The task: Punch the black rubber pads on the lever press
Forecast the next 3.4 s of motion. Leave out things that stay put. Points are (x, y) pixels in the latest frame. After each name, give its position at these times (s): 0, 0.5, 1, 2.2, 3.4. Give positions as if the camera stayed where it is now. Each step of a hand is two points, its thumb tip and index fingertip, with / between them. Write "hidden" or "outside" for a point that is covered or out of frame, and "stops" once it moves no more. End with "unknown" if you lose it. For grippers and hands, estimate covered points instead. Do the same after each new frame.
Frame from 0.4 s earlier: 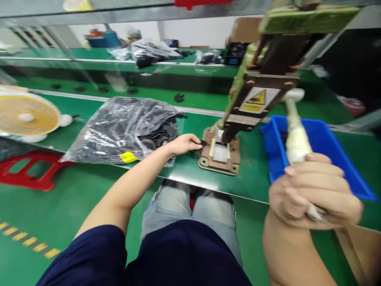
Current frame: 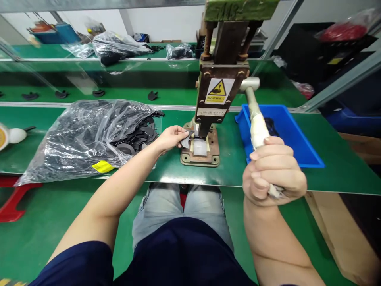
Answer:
black rubber pad: (186, 140) (195, 131) (196, 135) (198, 139) (198, 139)
left hand: (193, 133)/(187, 134) (201, 136)/(194, 132) (202, 137)/(197, 132) (149, 152)/(150, 144) (183, 136)/(178, 138)

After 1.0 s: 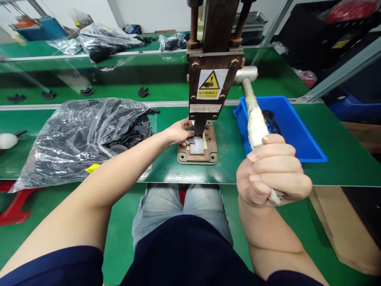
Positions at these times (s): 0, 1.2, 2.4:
left hand: (198, 135)/(193, 130) (144, 152)/(145, 144) (178, 134)/(173, 136)
right hand: (257, 183)/(255, 182) (249, 184)/(256, 181) (248, 181)/(254, 180)

